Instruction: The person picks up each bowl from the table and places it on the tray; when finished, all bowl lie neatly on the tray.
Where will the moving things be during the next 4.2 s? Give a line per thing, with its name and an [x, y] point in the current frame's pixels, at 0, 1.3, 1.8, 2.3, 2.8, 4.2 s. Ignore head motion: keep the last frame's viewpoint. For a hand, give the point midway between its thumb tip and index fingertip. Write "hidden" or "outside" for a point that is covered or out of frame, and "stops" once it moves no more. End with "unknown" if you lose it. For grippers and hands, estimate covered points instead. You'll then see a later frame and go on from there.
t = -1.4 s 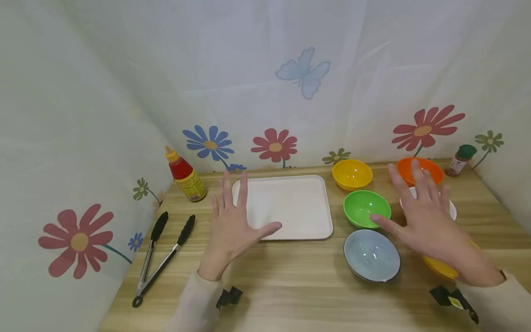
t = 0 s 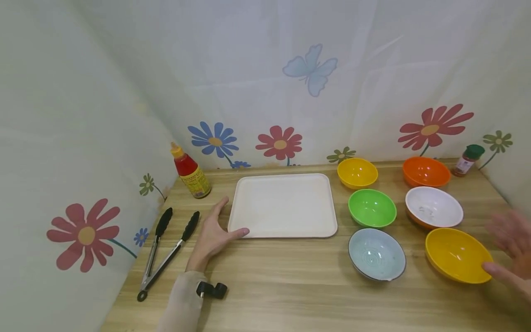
yellow bowl: [460, 255] [459, 256] [459, 256] [447, 235] [416, 198] [288, 146]
right hand: [481, 233] [449, 250] [450, 251] [441, 229] [411, 196] [288, 146]

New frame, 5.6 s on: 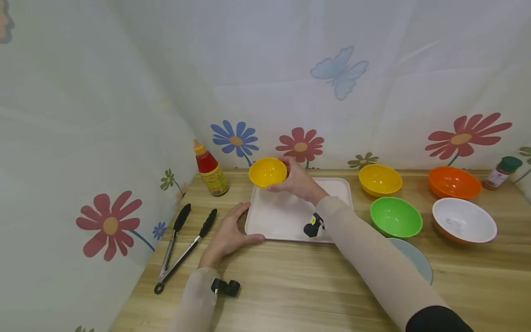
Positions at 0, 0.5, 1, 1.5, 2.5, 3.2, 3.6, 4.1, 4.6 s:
right hand: [267, 172] [269, 180] [269, 179] [269, 179] [287, 135] [362, 138] [400, 162] [419, 199] [423, 227]

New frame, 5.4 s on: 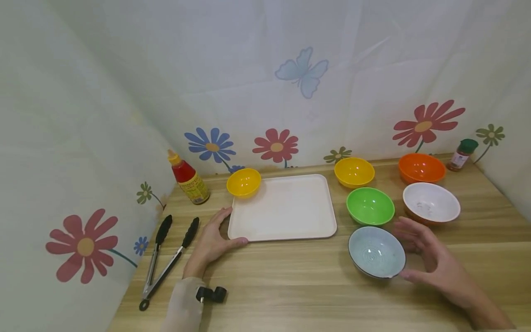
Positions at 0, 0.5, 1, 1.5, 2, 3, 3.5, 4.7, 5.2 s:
light blue ceramic bowl: [377, 253] [377, 253] [377, 253] [376, 253] [377, 254] [378, 253] [363, 225] [285, 163] [282, 171]
right hand: [390, 241] [383, 247] [378, 250] [375, 250] [374, 249] [374, 248] [361, 220] [287, 163] [283, 168]

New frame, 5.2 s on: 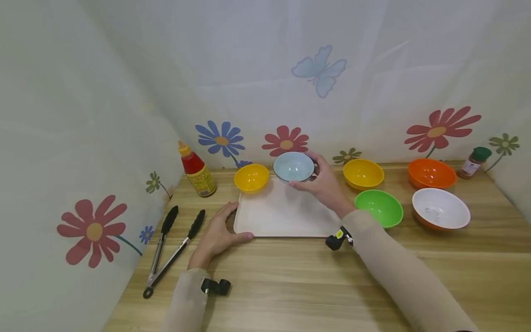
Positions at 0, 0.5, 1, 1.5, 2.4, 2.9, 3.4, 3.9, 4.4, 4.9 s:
light blue ceramic bowl: [294, 168] [293, 176] [291, 179] [288, 177] stops
right hand: [292, 166] [291, 174] [290, 178] [288, 176] [288, 174] [292, 166] [310, 150] [359, 146] [423, 143] [478, 149]

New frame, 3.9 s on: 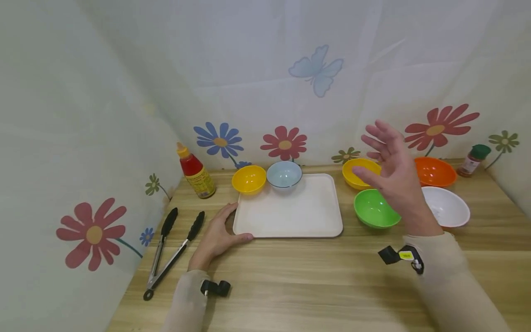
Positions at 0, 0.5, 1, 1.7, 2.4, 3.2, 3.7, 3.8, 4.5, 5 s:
orange bowl with white interior: [444, 207] [444, 207] [444, 207] [444, 207] [444, 207] [440, 208] [441, 208] [441, 208] [445, 193] [426, 176]
right hand: [356, 146] [420, 142] [476, 146] [457, 177] [430, 197] [431, 202] [430, 203] [430, 203] [435, 191] [417, 175]

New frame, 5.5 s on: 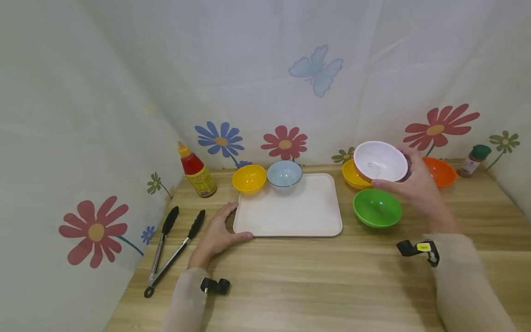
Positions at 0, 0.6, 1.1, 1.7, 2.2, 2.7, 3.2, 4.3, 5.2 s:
orange bowl with white interior: [380, 162] [334, 163] [327, 173] [323, 177] [322, 181] [322, 182] [321, 181] [322, 175] [322, 175]
right hand: [376, 162] [331, 164] [323, 172] [320, 177] [319, 179] [319, 181] [318, 183] [324, 181] [332, 164]

